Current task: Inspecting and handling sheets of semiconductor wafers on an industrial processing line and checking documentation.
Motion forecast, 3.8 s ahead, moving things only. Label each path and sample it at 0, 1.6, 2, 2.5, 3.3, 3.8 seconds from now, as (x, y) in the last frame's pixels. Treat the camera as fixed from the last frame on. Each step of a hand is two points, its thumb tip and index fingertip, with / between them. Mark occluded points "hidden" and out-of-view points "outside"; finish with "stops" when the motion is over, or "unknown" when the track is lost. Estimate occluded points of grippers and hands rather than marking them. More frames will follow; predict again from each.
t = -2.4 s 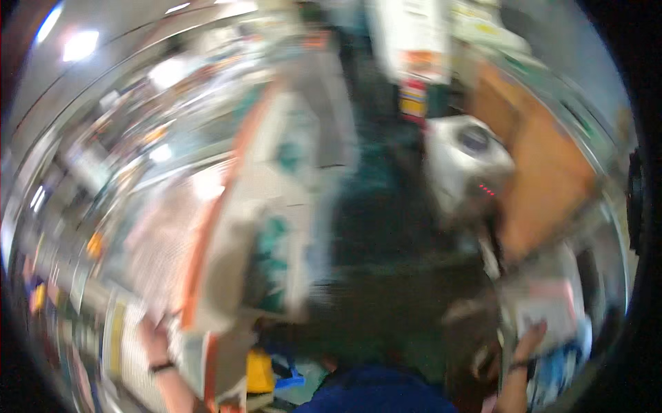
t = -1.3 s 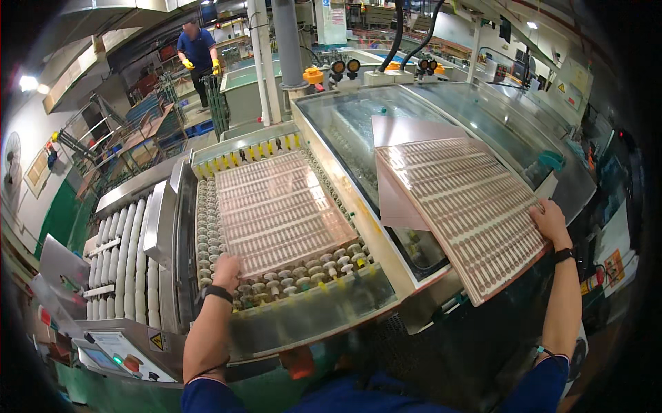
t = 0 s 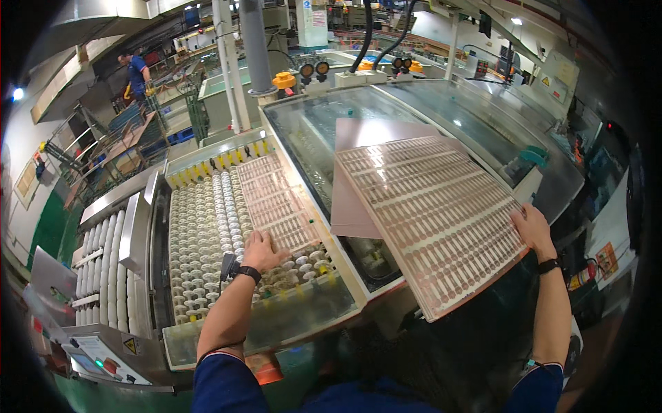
patterned copper sheet: (434, 215) (439, 205) (448, 212) (354, 213) (260, 229) (266, 224)
left hand: (287, 252)/(264, 231) (455, 282)/(446, 249) (435, 271)/(411, 245) (256, 258)/(263, 249) (215, 284)/(216, 284) (245, 286)/(228, 270)

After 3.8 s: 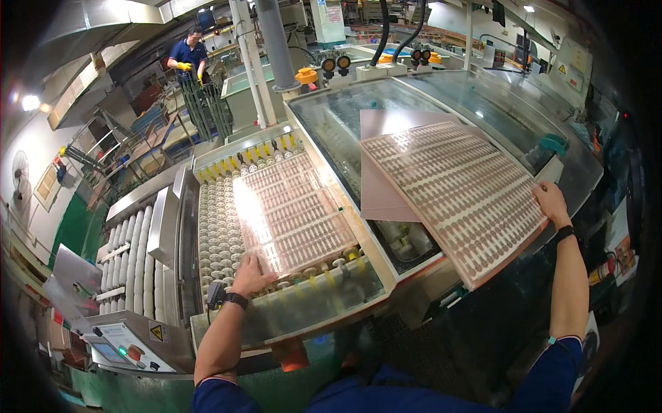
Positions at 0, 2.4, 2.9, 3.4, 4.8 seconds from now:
patterned copper sheet: (293, 215) hidden hidden (326, 246) (326, 246)
patterned copper sheet: (462, 193) (462, 193) (462, 193) (462, 193) (389, 200)
printed form in plastic sleeve: hidden outside hidden (546, 409) (526, 333)

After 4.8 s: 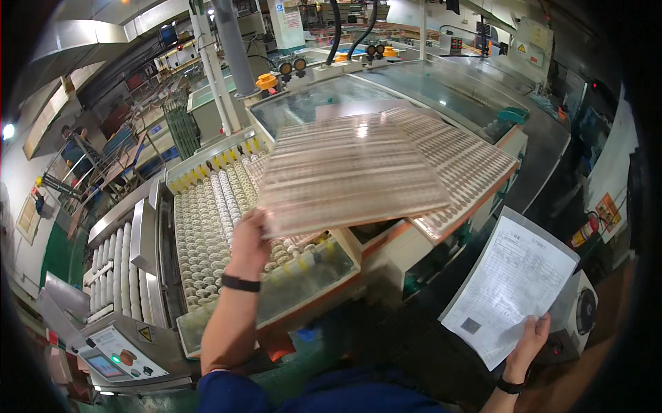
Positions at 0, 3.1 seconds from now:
patterned copper sheet: (350, 176) (304, 211)
printed form in plastic sleeve: (509, 286) outside
left hand: (261, 211)/(268, 206) (384, 188)/(388, 192)
right hand: (533, 316)/(536, 306) outside

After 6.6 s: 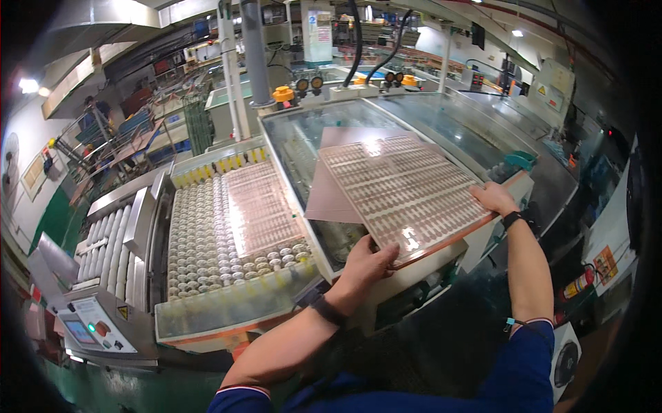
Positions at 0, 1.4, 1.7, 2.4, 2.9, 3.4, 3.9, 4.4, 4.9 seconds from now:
patterned copper sheet: (405, 191) (380, 199) (376, 196) (331, 204) (214, 230) (226, 230) (231, 225) (246, 212) (246, 212)
left hand: (396, 242)/(394, 241) (348, 238)/(355, 233) (334, 229)/(342, 225) (263, 236)/(266, 227) (165, 273)/(168, 269) (182, 270)/(177, 266) (218, 280)/(200, 260) (286, 243)/(278, 222) (344, 245)/(357, 229)

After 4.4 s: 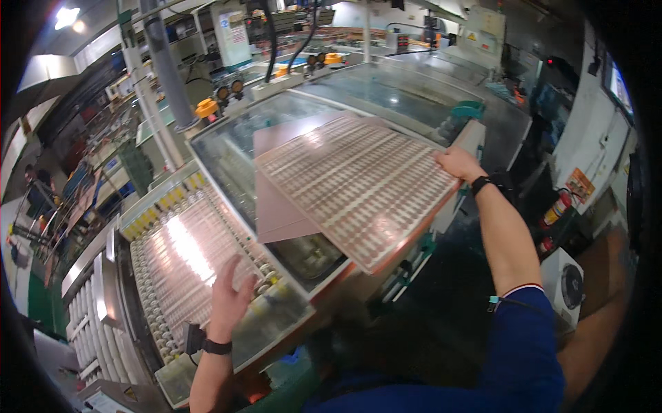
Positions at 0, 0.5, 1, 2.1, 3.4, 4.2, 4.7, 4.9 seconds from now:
patterned copper sheet: (357, 186) (361, 186) (357, 189) (375, 170) (391, 168) (395, 165) (356, 183) (366, 191)
left hand: (254, 280)/(238, 258) (315, 270)/(324, 249) (302, 280)/(310, 262) (310, 279)/(306, 271) (303, 258)/(298, 251) (290, 258)/(286, 249) unknown
right hand: (434, 158)/(445, 163) (439, 152)/(449, 163) (441, 154)/(449, 164) (441, 150)/(445, 161) (443, 151)/(446, 162) (447, 151)/(449, 159) (437, 159)/(440, 166) (443, 158)/(447, 166)

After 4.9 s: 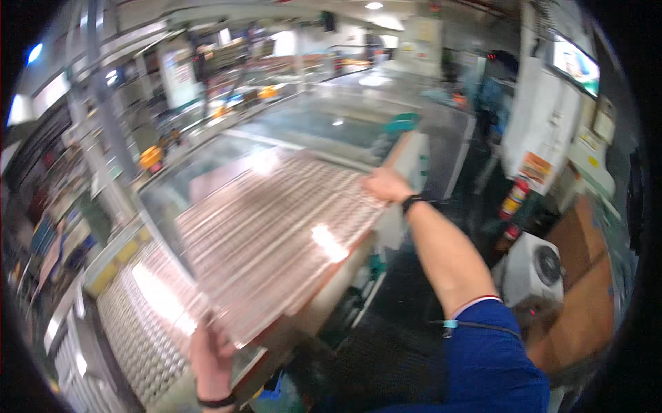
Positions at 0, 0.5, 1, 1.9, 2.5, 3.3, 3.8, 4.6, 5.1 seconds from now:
patterned copper sheet: (274, 237) (267, 240) (157, 297) (134, 335) (144, 326) (155, 309) stops
patterned copper sheet: hidden (285, 221) (285, 221) (285, 221) (285, 221) (285, 207) (319, 207) (279, 226) (277, 227)
left hand: (201, 321)/(210, 315) (199, 326)/(199, 318) (121, 370)/(118, 360) (123, 387)/(122, 384) (152, 374)/(140, 371) (321, 321)/(310, 309) (311, 322)/(308, 315) (239, 320)/(238, 311) (239, 319)/(239, 308)
right hand: (365, 180)/(372, 186) (366, 177)/(379, 186) (367, 174)/(379, 184) (364, 176)/(376, 180) (366, 170)/(372, 172) unknown

